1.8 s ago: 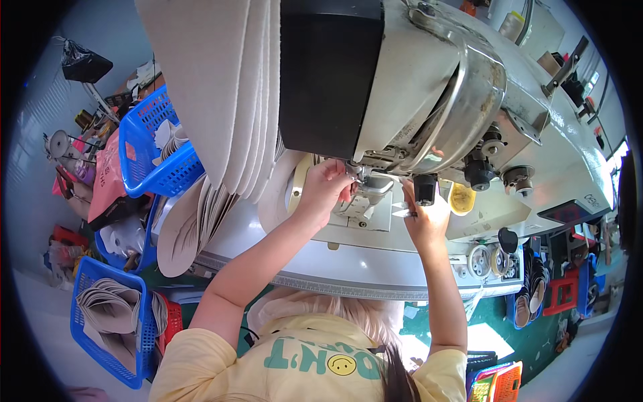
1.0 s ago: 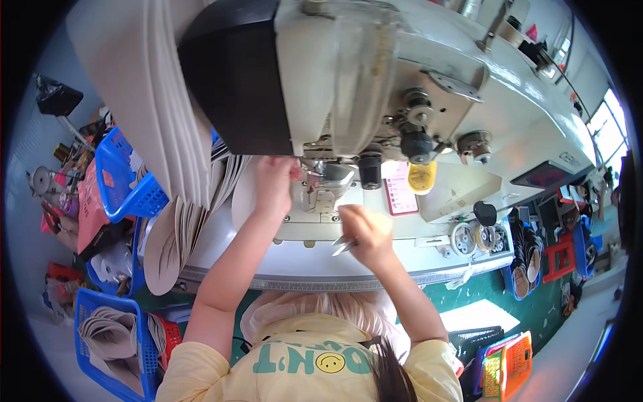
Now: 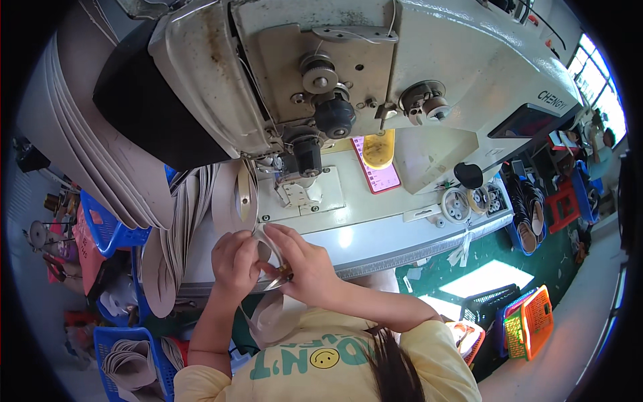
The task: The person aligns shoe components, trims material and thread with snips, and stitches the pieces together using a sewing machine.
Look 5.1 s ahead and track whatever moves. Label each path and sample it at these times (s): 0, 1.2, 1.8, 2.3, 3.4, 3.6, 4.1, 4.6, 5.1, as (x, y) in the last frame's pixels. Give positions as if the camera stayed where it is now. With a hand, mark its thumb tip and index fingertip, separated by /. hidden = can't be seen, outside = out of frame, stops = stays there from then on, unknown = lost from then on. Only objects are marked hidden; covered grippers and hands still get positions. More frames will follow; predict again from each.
metal thread snips: (280, 277) (334, 240) (319, 248) (339, 243) (308, 254) (292, 257) (302, 237) (316, 232) (316, 231)
beige looped shoe upper: (273, 307) (309, 266) (306, 274) (310, 272) (295, 288) (270, 298) (136, 255) (134, 227) (41, 176)
left hand: (254, 243)/(252, 241) (299, 254)/(302, 249) (305, 259)/(305, 255) (305, 265)/(306, 260) (269, 277)/(291, 265) (239, 292)/(257, 280) (97, 254)/(99, 229) (102, 228)/(101, 216) unknown
right hand: (274, 269)/(265, 236) (323, 248)/(332, 230) (316, 253)/(324, 239) (318, 258)/(324, 239) (287, 268)/(277, 265) (269, 270)/(259, 267) (291, 246)/(290, 244) (303, 243)/(301, 241) (303, 242)/(301, 240)

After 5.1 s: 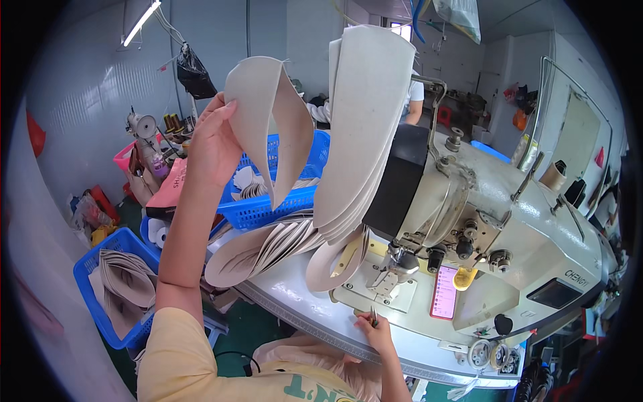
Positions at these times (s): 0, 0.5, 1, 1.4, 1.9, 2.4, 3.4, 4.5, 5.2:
metal thread snips: (373, 318) (371, 319) (368, 321) (364, 323) (362, 322) (354, 324) (379, 339) (406, 316) (396, 312)
beige looped shoe upper: (267, 126) (291, 70) (352, 121) (342, 132) stops
beige looped shoe upper: hidden hidden hidden (336, 266) (329, 265) (319, 257) (348, 335) (361, 338) (367, 332)
left hand: (229, 105)/(237, 96) (250, 21)/(266, 16) (306, 71)/(319, 84) (344, 235)/(344, 231) (345, 240)/(346, 231) (302, 255)/(317, 238) (363, 311)/(375, 302) (375, 311)/(378, 310) (373, 306)/(375, 305)
right hand: (359, 319)/(357, 317) (357, 321)/(355, 318) (355, 323)/(355, 319) (353, 323)/(354, 319) (350, 324)/(350, 319) (341, 320)/(352, 306) (369, 331)/(373, 313) (387, 317)/(388, 311) (388, 315)/(390, 304)

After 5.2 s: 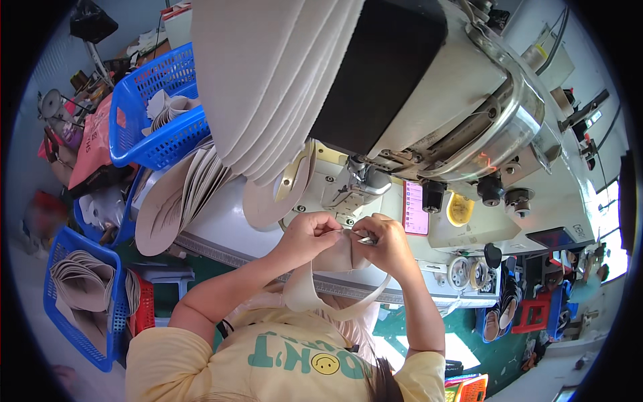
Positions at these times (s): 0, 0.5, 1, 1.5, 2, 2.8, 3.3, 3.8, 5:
metal thread snips: (366, 239) (392, 232) (375, 241) (355, 250) (392, 223) (394, 225) (349, 233) (354, 229) (391, 206)
beige looped shoe upper: (335, 264) (340, 244) (363, 221) (353, 218) (366, 216) (369, 219) (363, 197) (381, 189) (376, 180)
left hand: (337, 235)/(339, 233) (343, 209)/(339, 210) (354, 170)/(354, 167) (353, 170)/(353, 169) (354, 184)/(352, 184) (358, 183)/(356, 184) (351, 167)/(348, 171) (351, 170)/(350, 171) (335, 167)/(340, 154)
right hand: (356, 243)/(357, 230) (374, 237)/(376, 218) (426, 173)/(428, 167) (372, 239)/(370, 210) (387, 212)/(374, 191) (399, 216)/(383, 195) (359, 237)/(368, 202) (375, 225)/(370, 191) (401, 203)/(404, 187)

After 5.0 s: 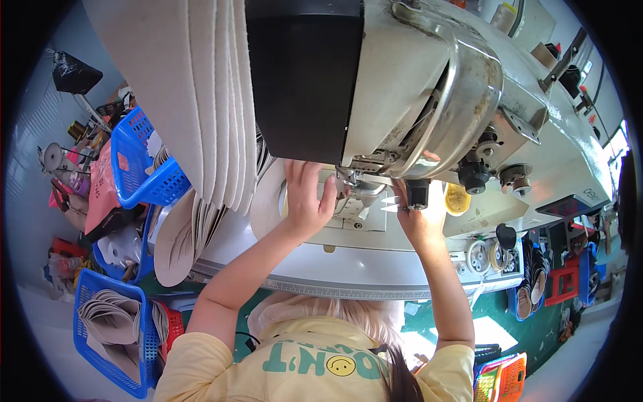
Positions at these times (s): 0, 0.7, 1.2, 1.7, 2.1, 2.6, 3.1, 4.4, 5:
metal thread snips: (394, 204) (392, 194) hidden hidden hidden hidden (423, 204) (358, 191) (397, 265)
beige looped shoe upper: (374, 181) (238, 156) (151, 146) (252, 234) (255, 231) (255, 229) (255, 230) (248, 235) (248, 235)
left hand: (329, 176)/(331, 162) (318, 162)/(319, 148) (162, 153)/(159, 140) (274, 211)/(270, 196) (264, 221)/(262, 212) (253, 213)/(253, 202) (256, 216)/(254, 204) (323, 205)/(317, 193) (354, 241)/(357, 238)
right hand: (404, 199)/(403, 183) (403, 193)/(403, 174) (365, 197)/(379, 174) (397, 204)/(411, 185) (384, 193)/(385, 180) (382, 191)/(384, 185) (406, 193)/(411, 187) (361, 195)/(358, 173) (380, 257)/(383, 256)

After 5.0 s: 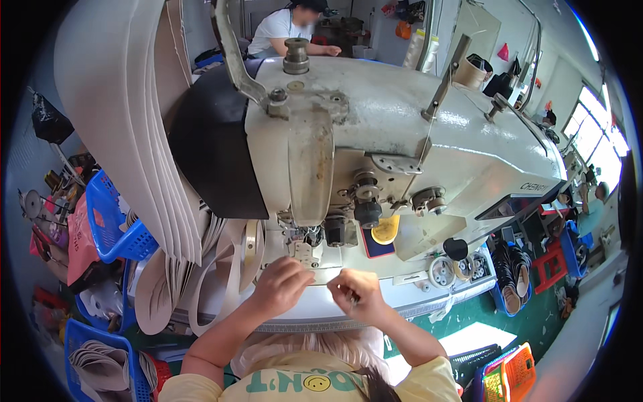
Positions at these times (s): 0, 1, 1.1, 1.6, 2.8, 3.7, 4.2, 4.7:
metal thread snips: (351, 294) (349, 255) (349, 250) (432, 298) (575, 199) (353, 274) (304, 298) (330, 279)
beige looped shoe upper: (219, 281) (219, 281) (219, 281) (219, 281) (219, 281) (219, 281) (237, 288) (292, 306)
left hand: (308, 279)/(309, 276) (289, 266)/(291, 262) (287, 267)/(291, 258) (315, 295)/(320, 289) (299, 293)/(304, 287) (323, 345)/(330, 335) (241, 260)/(241, 257) (291, 282)/(292, 282)
right hand: (334, 289)/(335, 289) (312, 240)/(309, 244) (320, 253)/(319, 258) (417, 291)/(415, 292) (570, 192)/(570, 190) (336, 273)/(329, 248) (301, 293)/(305, 275) (305, 282)/(306, 274)

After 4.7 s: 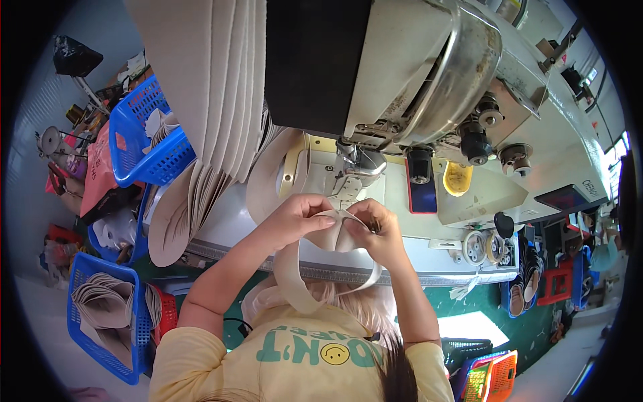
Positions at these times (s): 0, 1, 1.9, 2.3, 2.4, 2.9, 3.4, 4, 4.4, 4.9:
metal thread snips: (373, 226) (368, 222) (395, 224) (365, 236) (363, 239) (393, 228) (380, 232) (371, 225) (377, 205) (376, 254)
beige looped shoe upper: (327, 249) (330, 260) (340, 262) (332, 263) (333, 266) (335, 258) (344, 260) (348, 258) (339, 249) (328, 211)
left hand: (332, 222)/(332, 222) (344, 224)/(345, 227) (345, 228)/(347, 229) (346, 230)/(348, 232) (346, 233)/(349, 234) (352, 228)/(355, 226) (351, 226)/(358, 223) (353, 221)/(357, 219) (347, 214)/(345, 214) (345, 168)/(346, 168)
right hand: (345, 225)/(348, 216) (356, 226)/(367, 205) (384, 235)/(386, 217) (364, 247)/(369, 232) (365, 247)/(368, 232) (365, 231)/(366, 227) (375, 230)/(376, 224) (378, 230)/(375, 219) (376, 208)/(373, 194) (376, 233)/(374, 216)

